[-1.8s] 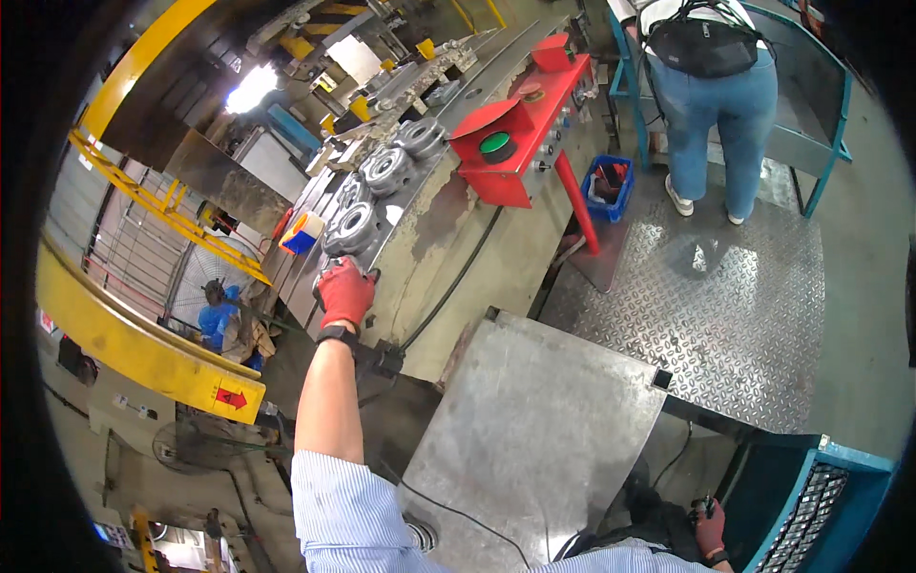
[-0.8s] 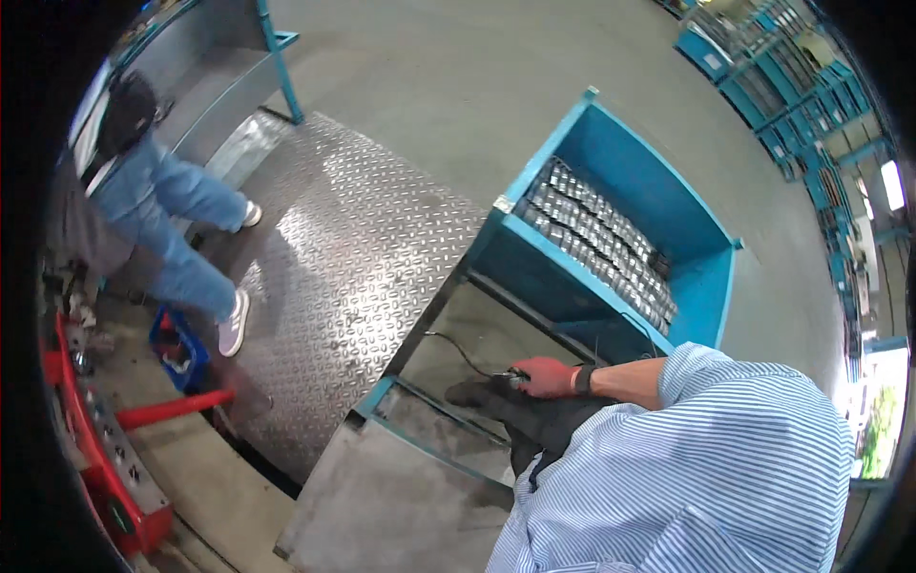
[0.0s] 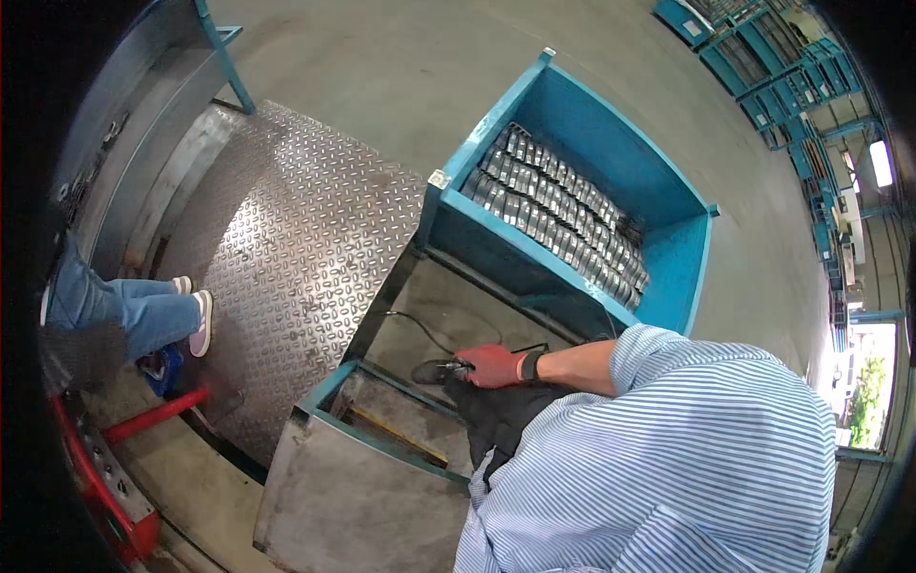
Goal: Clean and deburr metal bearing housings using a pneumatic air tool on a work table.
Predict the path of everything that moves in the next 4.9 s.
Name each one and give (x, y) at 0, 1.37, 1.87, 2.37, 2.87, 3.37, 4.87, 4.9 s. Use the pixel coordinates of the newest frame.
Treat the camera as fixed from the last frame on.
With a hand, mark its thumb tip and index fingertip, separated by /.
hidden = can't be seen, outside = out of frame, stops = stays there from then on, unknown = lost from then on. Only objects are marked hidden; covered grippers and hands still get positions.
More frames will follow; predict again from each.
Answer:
pneumatic air tool: (458, 368) (430, 371) (456, 411) (540, 435) (551, 428) (541, 479) (534, 486) (533, 486)
metal bearing housing: hidden outside (446, 571) (446, 559) outside (533, 550) stops
left hand: (186, 502)/(170, 494) (452, 566)/(441, 564) (462, 552)/(455, 560) (433, 545)/(429, 549) (459, 563)/(454, 572) (526, 531)/(525, 529) (522, 524)/(522, 520) (521, 523)/(521, 520)
right hand: (469, 376)/(460, 361) (433, 373)/(428, 371) (462, 410)/(449, 408) (548, 429)/(534, 433) (559, 426)/(546, 425) (552, 476)/(534, 475) (546, 479)/(529, 481) (544, 479)/(529, 480)

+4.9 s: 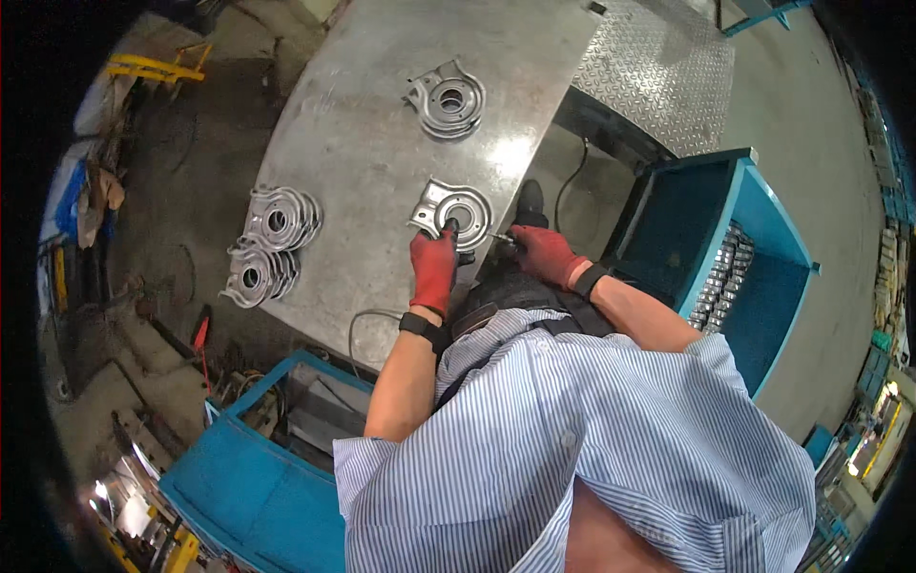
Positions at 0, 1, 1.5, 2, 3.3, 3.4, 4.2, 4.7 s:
pneumatic air tool: (510, 241) (557, 228) (580, 219) (574, 217) (518, 238) (518, 241) (527, 224) (524, 235)
metal bearing housing: (455, 215) (322, 291) (322, 291) (322, 291) (322, 291) (322, 291) (322, 291) hidden
metal bearing housing: (448, 99) (448, 99) (453, 95) (444, 111) (467, 210) (469, 210) (453, 226) (319, 306)
left hand: (460, 222)/(456, 227) (339, 274)/(314, 275) (436, 115)/(416, 106) (429, 135)/(404, 121) (456, 220)/(440, 220) (458, 220)/(447, 222) (455, 226)/(443, 225) (308, 315)/(304, 318)
right hand: (524, 253)/(518, 234) (563, 242)/(561, 220) (584, 233)/(585, 215) (579, 233)/(580, 216) (525, 253)/(525, 235) (526, 251)/(524, 232) (535, 239)/(535, 218) (534, 246)/(530, 226)

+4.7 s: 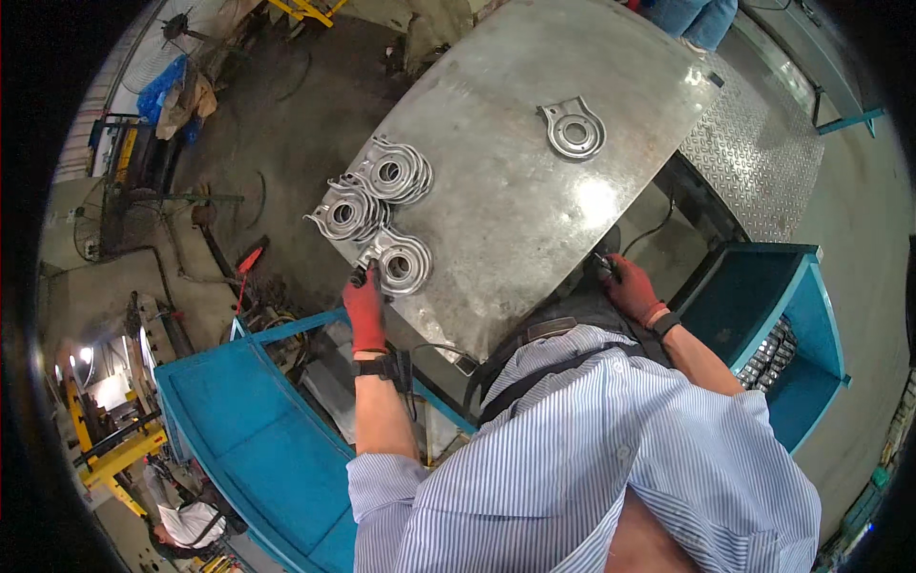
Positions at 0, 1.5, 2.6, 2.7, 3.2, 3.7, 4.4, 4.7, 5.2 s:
pneumatic air tool: (605, 265) (645, 261) (603, 255) (602, 256) (602, 257) (617, 255) stops
metal bearing housing: (574, 130) (568, 165) (560, 217) (562, 218) (557, 218) (550, 228) (403, 256) (403, 254) (411, 250)
left hand: (382, 269)/(376, 271) (570, 172)/(563, 182) (560, 228)/(544, 226) (563, 229)/(548, 228) (559, 231)/(547, 234) (546, 233)/(537, 239) (394, 271)/(382, 270) (391, 271)/(387, 274) (408, 267)/(393, 268)
right hand: (611, 278)/(612, 259) (647, 277)/(651, 257) (608, 273)/(612, 256) (608, 273)/(612, 255) (611, 275)/(613, 254) (619, 269)/(622, 250) (620, 279)/(622, 260) stops

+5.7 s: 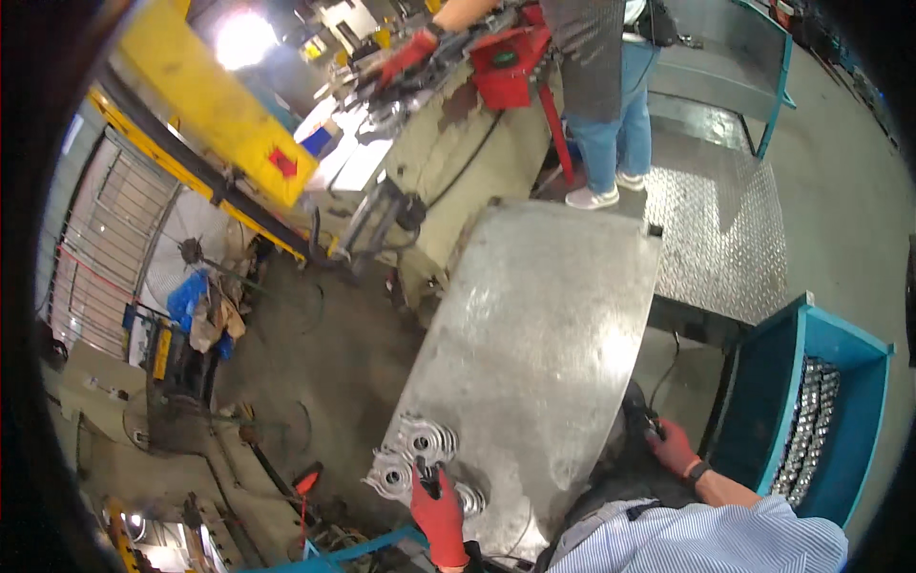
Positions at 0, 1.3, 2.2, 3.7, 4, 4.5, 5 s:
pneumatic air tool: (653, 425) (716, 354) (714, 352) (687, 426) (675, 457) (619, 463) (614, 462)
metal bearing housing: hidden (403, 77) (423, 103) (571, 382) (564, 433) (570, 452) (573, 451)
left hand: (446, 474)/(421, 464) (418, 94)/(394, 94) (431, 131)/(405, 112) (567, 386)/(557, 384) (559, 437)/(543, 438) (572, 450)/(563, 455) (575, 452)/(567, 456)
right hand: (655, 438)/(658, 425) (715, 355)/(716, 356) (717, 358)/(718, 356) (689, 434)/(688, 422) (677, 468)/(675, 453) (623, 475)/(620, 454) (622, 472)/(622, 458)

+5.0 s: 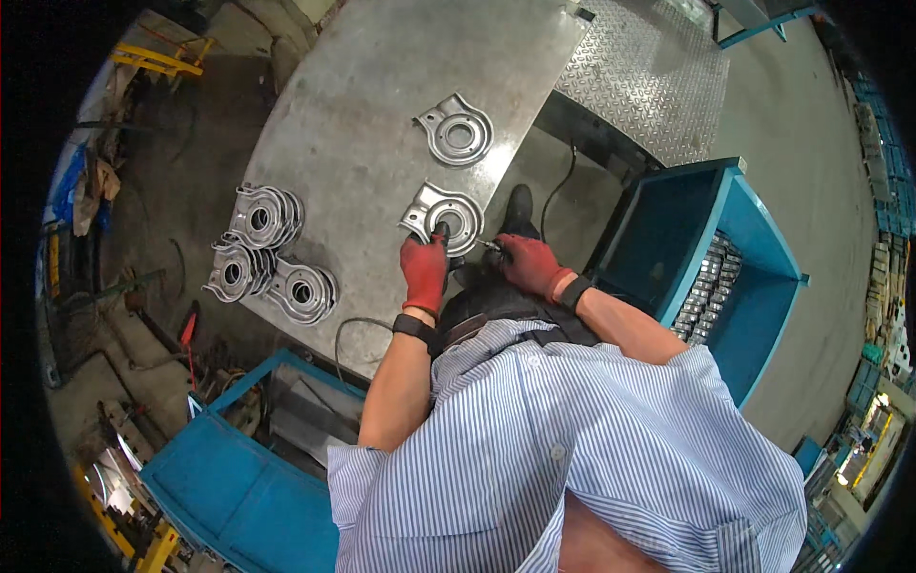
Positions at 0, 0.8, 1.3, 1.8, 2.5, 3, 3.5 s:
pneumatic air tool: (495, 249) (496, 249) (493, 249) (509, 238) (525, 245) (536, 233) (540, 227)
metal bearing housing: (445, 222) (443, 219) (444, 219) (410, 249) (295, 297) (312, 274) (312, 274)
left hand: (448, 229)/(438, 236) (445, 232)/(428, 247) (448, 229)/(431, 242) (413, 248)/(413, 260) (287, 303)/(281, 300) (311, 262)/(287, 251) (451, 141)/(428, 151)
right hand: (506, 263)/(506, 245) (504, 261)/(500, 241) (505, 257)/(501, 237) (514, 251)/(509, 231) (526, 257)/(521, 237) (536, 248)/(537, 226) (541, 241)/(544, 222)

